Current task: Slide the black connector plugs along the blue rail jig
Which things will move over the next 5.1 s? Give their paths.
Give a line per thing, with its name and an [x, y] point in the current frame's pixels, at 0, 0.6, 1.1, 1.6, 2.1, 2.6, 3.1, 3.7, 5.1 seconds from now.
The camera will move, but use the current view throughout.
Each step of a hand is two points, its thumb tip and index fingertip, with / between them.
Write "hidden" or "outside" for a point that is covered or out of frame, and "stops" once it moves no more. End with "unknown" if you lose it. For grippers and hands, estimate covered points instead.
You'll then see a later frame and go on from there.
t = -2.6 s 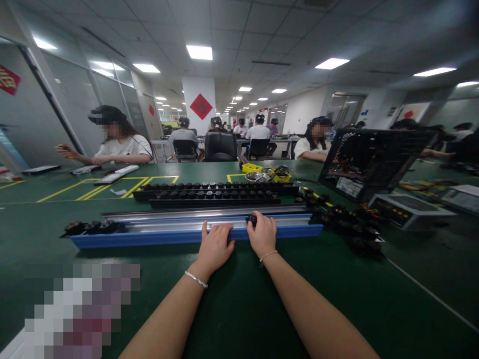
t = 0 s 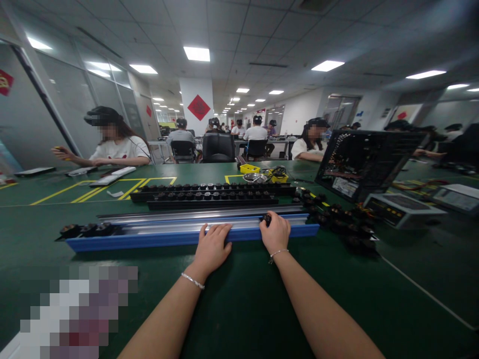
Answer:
black connector plug: [267, 219] [273, 219] [275, 218] [280, 217] [282, 217] [283, 217] [286, 217] [288, 216] [293, 218]
right hand: [266, 221]/[266, 214] [271, 220]/[272, 214] [273, 221]/[275, 214] [277, 220]/[280, 214] [279, 220]/[282, 214] [281, 220]/[284, 214] [283, 219]/[286, 214] [285, 219]/[287, 214] [289, 221]/[292, 214]

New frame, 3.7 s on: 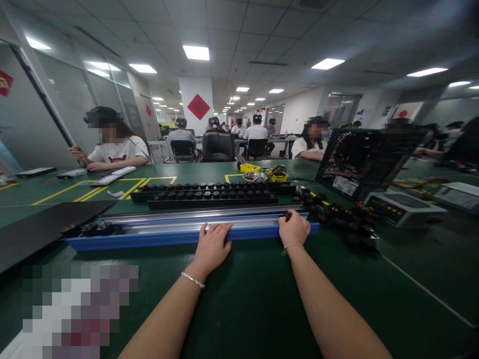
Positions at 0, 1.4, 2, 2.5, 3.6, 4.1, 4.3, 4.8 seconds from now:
black connector plug: [288, 215] [293, 217] [294, 217] [297, 216] [302, 216] [303, 216] stops
right hand: [285, 218]/[287, 213] [290, 220]/[292, 212] [292, 220]/[294, 212] [295, 219]/[297, 212] [299, 219]/[301, 212] [301, 219]/[303, 212] [301, 218]/[305, 212] [304, 218]/[307, 212]

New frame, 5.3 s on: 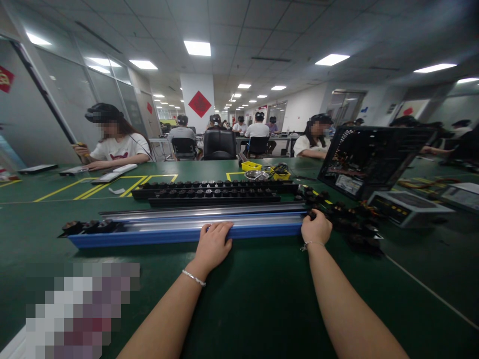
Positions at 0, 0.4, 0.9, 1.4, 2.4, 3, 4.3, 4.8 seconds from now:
black connector plug: [312, 214] [313, 215] [316, 214] [318, 214] [331, 209] hidden hidden hidden
left hand: [230, 238]/[235, 225] [230, 238]/[235, 225] [229, 237]/[234, 225] [229, 238]/[234, 225] [230, 238]/[235, 226] [225, 228]/[227, 216] [121, 226]/[107, 230] [119, 224]/[108, 232]
right hand: [309, 217]/[312, 211] [310, 217]/[312, 210] [313, 217]/[315, 210] [315, 217]/[317, 210] [325, 211]/[326, 206] [325, 215]/[327, 209] [263, 220]/[259, 213] [264, 220]/[260, 212]

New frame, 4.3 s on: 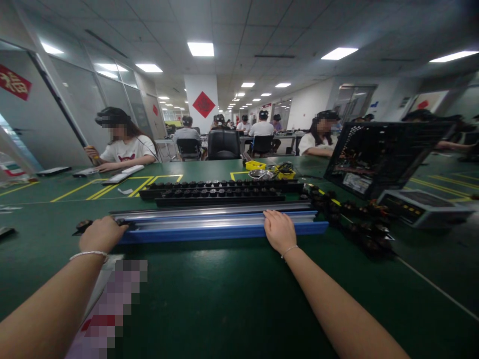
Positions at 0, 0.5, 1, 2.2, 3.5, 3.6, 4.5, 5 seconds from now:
black connector plug: [117, 221] [121, 224] [122, 224] [130, 223] [141, 222] [142, 222] [145, 222] [147, 222]
left hand: [130, 225]/[117, 228] [129, 223]/[118, 230] [132, 223]/[123, 230] [137, 223]/[128, 229] [146, 222]/[138, 228] [147, 222]/[138, 228] [151, 222]/[144, 229] [153, 222]/[146, 228]

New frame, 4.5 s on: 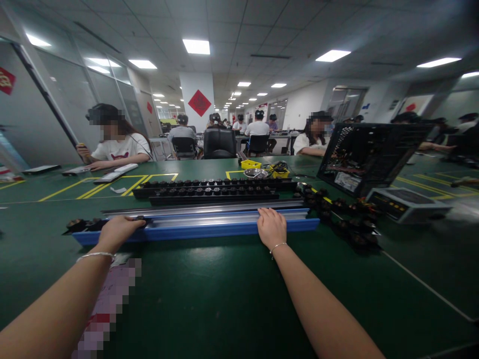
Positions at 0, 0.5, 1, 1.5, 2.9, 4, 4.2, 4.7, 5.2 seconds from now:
black connector plug: [138, 220] [141, 220] [143, 220] [146, 219] [152, 219] [158, 219] [160, 219] [164, 219] [165, 219]
left hand: [145, 220]/[137, 228] [146, 221]/[139, 227] [149, 220]/[140, 226] [152, 220]/[144, 227] [158, 220]/[150, 227] [164, 220]/[155, 225] [165, 220]/[156, 226] [168, 220]/[160, 226] unknown

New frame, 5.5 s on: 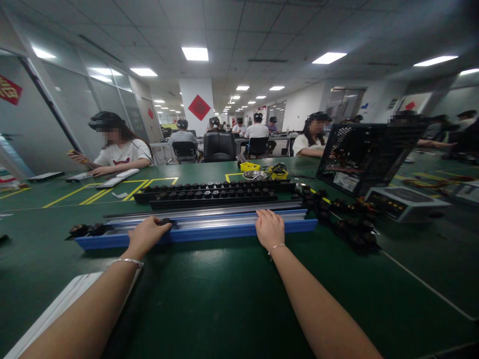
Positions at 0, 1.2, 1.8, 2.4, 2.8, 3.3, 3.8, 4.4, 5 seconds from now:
black connector plug: [166, 222] [169, 223] [173, 222] [174, 223] [175, 223] [176, 222] [178, 222] [178, 222] [182, 222]
left hand: [171, 223]/[161, 224] [173, 224]/[164, 223] [176, 223]/[168, 223] [177, 223]/[169, 222] [178, 223]/[170, 223] [180, 223]/[172, 221] [182, 223]/[174, 222] [182, 224]/[176, 225] [185, 224]/[179, 224]

